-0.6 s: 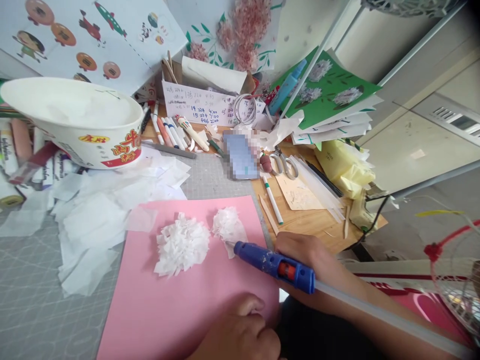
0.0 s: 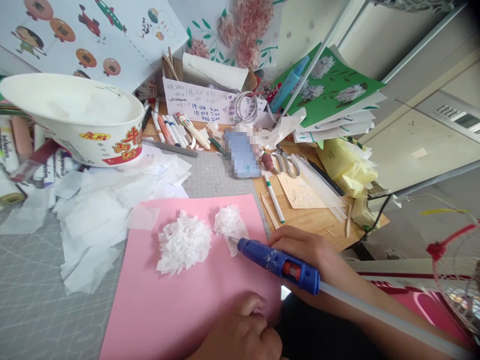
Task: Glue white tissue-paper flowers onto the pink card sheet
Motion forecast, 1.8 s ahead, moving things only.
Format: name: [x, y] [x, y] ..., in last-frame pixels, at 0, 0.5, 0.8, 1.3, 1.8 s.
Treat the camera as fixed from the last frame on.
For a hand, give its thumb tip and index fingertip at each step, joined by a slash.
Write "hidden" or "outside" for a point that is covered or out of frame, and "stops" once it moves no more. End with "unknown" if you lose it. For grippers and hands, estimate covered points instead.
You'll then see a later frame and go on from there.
left hand: [294, 343]/[261, 358] [287, 345]/[260, 358] [292, 341]/outside [291, 345]/[260, 358] [285, 336]/outside

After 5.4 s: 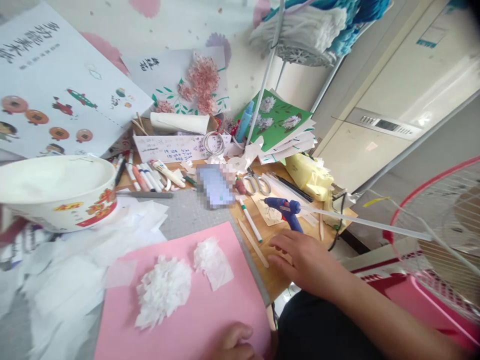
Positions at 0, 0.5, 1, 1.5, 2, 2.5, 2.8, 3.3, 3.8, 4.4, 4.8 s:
wooden craft stick with green print: [253, 243] [253, 243] [267, 246] [284, 249] [292, 255] [302, 264] [310, 270] [260, 260] [252, 273] [266, 275] [265, 342]
small white tissue square: hidden hidden hidden hidden hidden hidden [124, 255] [208, 293] [223, 305] [213, 293] [209, 285]
small white tissue square: hidden hidden hidden hidden hidden hidden [122, 264] [207, 310] [202, 330] [199, 334] [199, 334]
right hand: [277, 254]/[274, 254] [260, 223]/[252, 221] [260, 246]/[247, 245] [284, 252]/[271, 248] unknown

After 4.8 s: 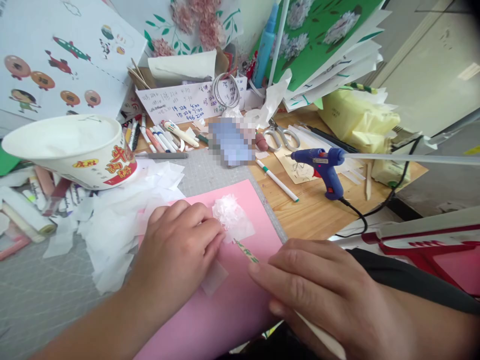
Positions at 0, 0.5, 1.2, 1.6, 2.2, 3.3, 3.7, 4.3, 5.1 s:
wooden craft stick with green print: [285, 298] [257, 278] [268, 287] [287, 318] [287, 298] [246, 299] [260, 298] [274, 301] [282, 307]
small white tissue square: [227, 238] [227, 234] [235, 236] [242, 247] hidden hidden hidden hidden hidden
small white tissue square: [215, 278] [215, 278] [215, 278] [215, 278] [231, 242] [239, 231] [241, 235] hidden hidden
small white tissue square: [145, 224] [145, 224] [145, 224] [145, 224] [145, 224] [145, 224] [145, 224] [145, 224] [156, 223]
left hand: [215, 227]/[216, 238] [216, 229]/[217, 241] [200, 253]/[207, 253] [209, 267]/[218, 279] [210, 238]/[214, 248] [213, 234]/[237, 234] [215, 232]/[227, 248] [126, 197]/[136, 196] [158, 207]/[162, 219]
right hand: [270, 300]/[252, 284] [254, 280]/[238, 274] [257, 288]/[245, 278] [273, 317]/[262, 310] [264, 296]/[259, 295] [237, 301]/[248, 315] [261, 293]/[250, 302] [258, 296]/[262, 304] [265, 303]/[256, 301]

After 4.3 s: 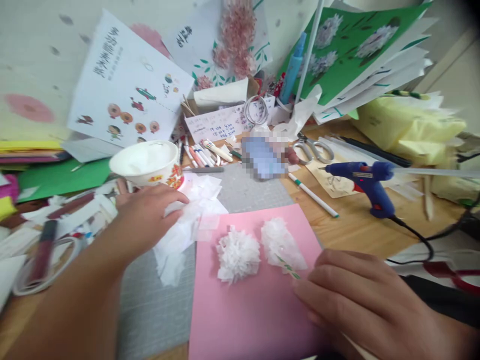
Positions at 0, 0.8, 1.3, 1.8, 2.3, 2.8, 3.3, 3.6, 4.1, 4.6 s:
wooden craft stick with green print: [326, 315] [336, 323] [341, 329] [471, 277] [372, 266] [311, 237] [339, 222] [332, 227] [338, 224] [325, 232]
small white tissue square: [207, 228] [204, 227] [267, 244] [277, 243] [283, 250] [280, 248] [280, 239] stops
left hand: [180, 204]/[184, 203] [207, 214]/[208, 224] [276, 240]/[274, 252] [274, 231]/[269, 242] [273, 235]/[276, 246] [266, 231]/[270, 241] [267, 236]/[266, 250] [270, 236]/[270, 247] [271, 237]/[273, 245] [265, 237]/[269, 247]
right hand: [310, 306]/[311, 317] [319, 315]/[304, 314] [332, 316]/[306, 313] [402, 268]/[382, 274] [343, 262]/[329, 275] [296, 236]/[288, 249] [327, 214]/[338, 246] [316, 218]/[328, 248] [320, 215]/[320, 239] [313, 226]/[320, 253]

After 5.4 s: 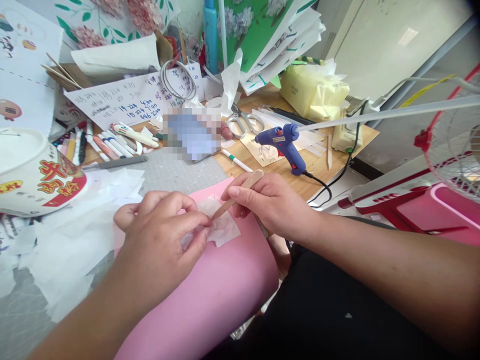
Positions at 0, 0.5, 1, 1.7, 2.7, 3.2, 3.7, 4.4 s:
wooden craft stick with green print: [237, 195] [241, 199] [237, 196] [244, 188] [312, 140] [301, 153] [300, 161] [287, 177]
small white tissue square: hidden hidden hidden hidden hidden hidden [57, 227] [171, 205]
left hand: [201, 224]/[207, 231] [196, 222]/[204, 229] [191, 220]/[200, 225] [190, 225]/[203, 233] [7, 219]/[17, 228] [33, 229]/[56, 238] [29, 219]/[39, 230] [154, 195]/[153, 207]
right hand: [222, 191]/[241, 220] [228, 196]/[245, 222] [220, 193]/[238, 222] [231, 182]/[247, 215] [293, 132]/[289, 146] [285, 146]/[284, 155] [288, 147]/[283, 188] [288, 156]/[267, 184]

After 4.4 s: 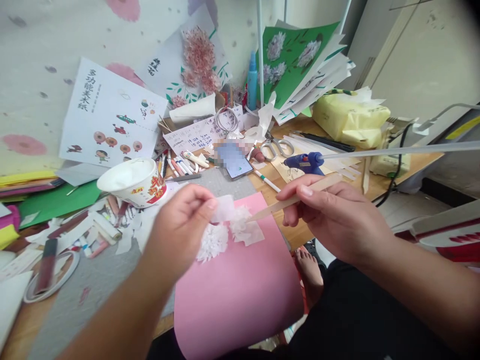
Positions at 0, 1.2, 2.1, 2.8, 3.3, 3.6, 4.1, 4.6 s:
wooden craft stick with green print: [294, 198] [274, 220] [273, 211] [267, 216] [268, 218] [270, 218] [269, 214] [286, 205]
small white tissue square: [223, 208] [248, 219] [245, 219] [240, 222] [240, 222] [240, 222] hidden hidden
small white tissue square: hidden [199, 222] hidden hidden [178, 229] [190, 224] [254, 217] [255, 221]
left hand: [214, 201]/[210, 209] [243, 222]/[241, 230] [233, 229]/[234, 234] [203, 234]/[205, 231] [175, 227]/[184, 222] [182, 223]/[182, 229] [247, 218]/[241, 225] [240, 217]/[237, 221]
right hand: [293, 186]/[282, 201] [260, 220]/[263, 238] [262, 209]/[267, 227] [254, 216]/[257, 235] [252, 217]/[261, 240] [256, 215]/[257, 231] [257, 218]/[262, 233] [273, 203]/[274, 222]

